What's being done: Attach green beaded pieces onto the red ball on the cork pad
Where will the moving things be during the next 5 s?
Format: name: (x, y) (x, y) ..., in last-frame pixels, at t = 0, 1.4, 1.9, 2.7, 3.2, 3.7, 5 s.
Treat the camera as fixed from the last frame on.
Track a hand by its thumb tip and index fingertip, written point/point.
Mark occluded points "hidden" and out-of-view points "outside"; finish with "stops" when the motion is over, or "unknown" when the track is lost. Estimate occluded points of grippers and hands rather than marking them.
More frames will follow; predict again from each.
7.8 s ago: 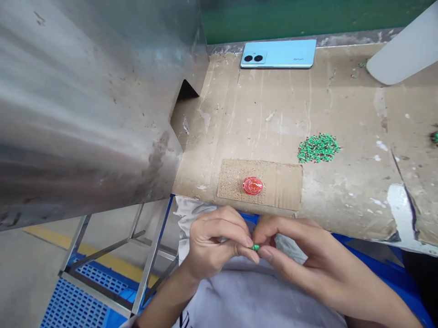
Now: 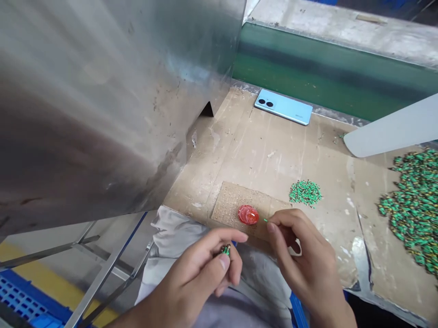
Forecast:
green and gold beaded ornament: hidden hidden hidden (244, 260) (244, 261) (249, 267) (256, 288)
small bunch of green beaded ornaments: (225, 250) (214, 251) (212, 247) (212, 249) (218, 258) (220, 262) (224, 269)
tiny green bead piece: (266, 220) (259, 232) (256, 229) (271, 251) (251, 258) hidden hidden
left hand: (231, 252)/(245, 247) (240, 258)/(241, 260) (241, 253)/(239, 256) (250, 264)/(239, 258) (253, 267)/(249, 259) (249, 269)/(253, 261) (265, 291)/(256, 284)
right hand: (270, 227)/(267, 232) (264, 235)/(261, 239) (261, 234)/(259, 238) (271, 255)/(272, 263) (253, 261)/(251, 270) (257, 265)/(252, 272) (261, 278)/(263, 296)

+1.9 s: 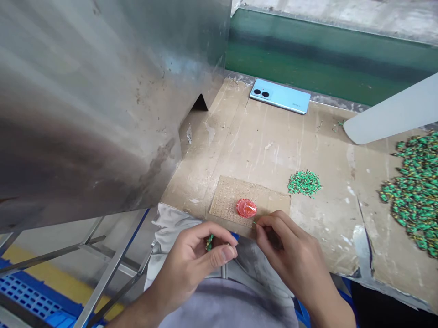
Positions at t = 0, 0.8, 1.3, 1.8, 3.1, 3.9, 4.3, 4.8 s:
green and gold beaded ornament: hidden (242, 253) (242, 253) (246, 259) (254, 279) (256, 284) (257, 290) (257, 280)
small bunch of green beaded ornaments: (209, 241) (209, 244) (215, 252) (217, 256) (222, 262) (224, 266) stops
tiny green bead piece: (254, 222) (269, 243) (248, 250) hidden hidden hidden hidden hidden
left hand: (238, 246)/(236, 249) (247, 256)/(237, 251) (250, 259)/(246, 252) (247, 262)/(250, 254) (262, 282)/(253, 276) (264, 288)/(259, 283) (268, 296)/(260, 293) (263, 292)/(262, 276)
right hand: (260, 227)/(257, 230) (269, 246)/(269, 254) (251, 254)/(248, 262) (254, 257)/(249, 265) (258, 269)/(260, 287) (257, 273)/(261, 293) (259, 280)/(261, 298) (262, 286)/(260, 294)

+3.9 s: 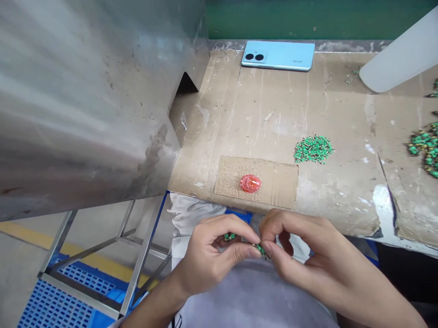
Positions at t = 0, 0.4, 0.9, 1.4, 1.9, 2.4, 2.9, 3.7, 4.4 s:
green and gold beaded ornament: (261, 250) (262, 254) (261, 246) (255, 242) (322, 186) hidden hidden hidden hidden
small bunch of green beaded ornaments: (229, 237) (229, 239) (230, 239) (229, 241) (236, 223) (229, 223) (238, 229) (252, 239) (237, 231)
left hand: (269, 252)/(264, 248) (273, 258)/(265, 256) (268, 255)/(266, 242) (251, 244)/(259, 244) (248, 225)/(253, 205) (234, 218)/(240, 214) (237, 218)/(239, 221) (257, 225)/(260, 237) (266, 228)/(275, 242)
right hand: (263, 241)/(267, 257) (265, 245)/(267, 261) (268, 250)/(265, 257) (272, 248)/(261, 254) (330, 191)/(330, 195) (320, 170)/(319, 170) (321, 163)/(320, 168) (333, 175)/(329, 174) (271, 233)/(264, 241)

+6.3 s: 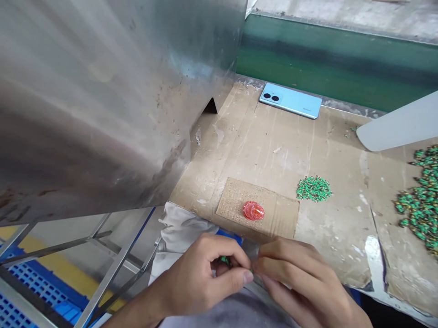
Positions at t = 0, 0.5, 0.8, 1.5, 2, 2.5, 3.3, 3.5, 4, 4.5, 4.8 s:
green and gold beaded ornament: hidden hidden hidden hidden hidden (235, 241) (246, 257) (242, 252) (247, 265) (254, 275) (254, 277)
small bunch of green beaded ornaments: (224, 261) (223, 258) (230, 244) (228, 242) (223, 236) (220, 242) (214, 251) (213, 253) (215, 254) hidden hidden
tiny green bead piece: (255, 265) (253, 268) (265, 212) (272, 220) (261, 231) (260, 232) (260, 257) (269, 252) (265, 264) hidden hidden
left hand: (251, 277)/(246, 287) (252, 273)/(251, 277) (236, 245)/(239, 244) (229, 228)/(231, 236) (231, 237)/(234, 237) (236, 236)/(240, 241) (258, 266)/(243, 260) (250, 256)/(252, 244) (257, 276)/(244, 262) (265, 282)/(259, 273) (265, 282)/(260, 275)
right hand: (263, 270)/(253, 272) (264, 262)/(264, 275) (270, 218)/(268, 225) (274, 226)/(273, 234) (267, 235)/(267, 243) (268, 236)/(266, 245) (259, 259)/(262, 269) (268, 254)/(269, 264) (266, 264)/(269, 277) (257, 269)/(259, 284) (256, 269)/(257, 284)

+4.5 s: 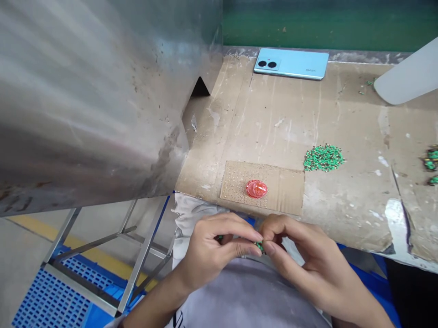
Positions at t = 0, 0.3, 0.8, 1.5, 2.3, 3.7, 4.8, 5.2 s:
green and gold beaded ornament: (260, 247) (261, 248) (261, 252) (257, 259) (262, 250) hidden hidden hidden
left hand: (271, 252)/(265, 244) (271, 252)/(266, 246) (270, 255)/(264, 254) (265, 264)/(256, 260) (254, 252)/(266, 249) (244, 226)/(247, 236) (276, 234)/(293, 243) (269, 239)/(273, 257)
right hand: (263, 241)/(266, 254) (263, 241)/(264, 254) (264, 246)/(266, 264) (261, 261)/(257, 269) (279, 258)/(268, 265) (338, 165)/(332, 171) (289, 234)/(284, 240) (279, 243)/(268, 247)

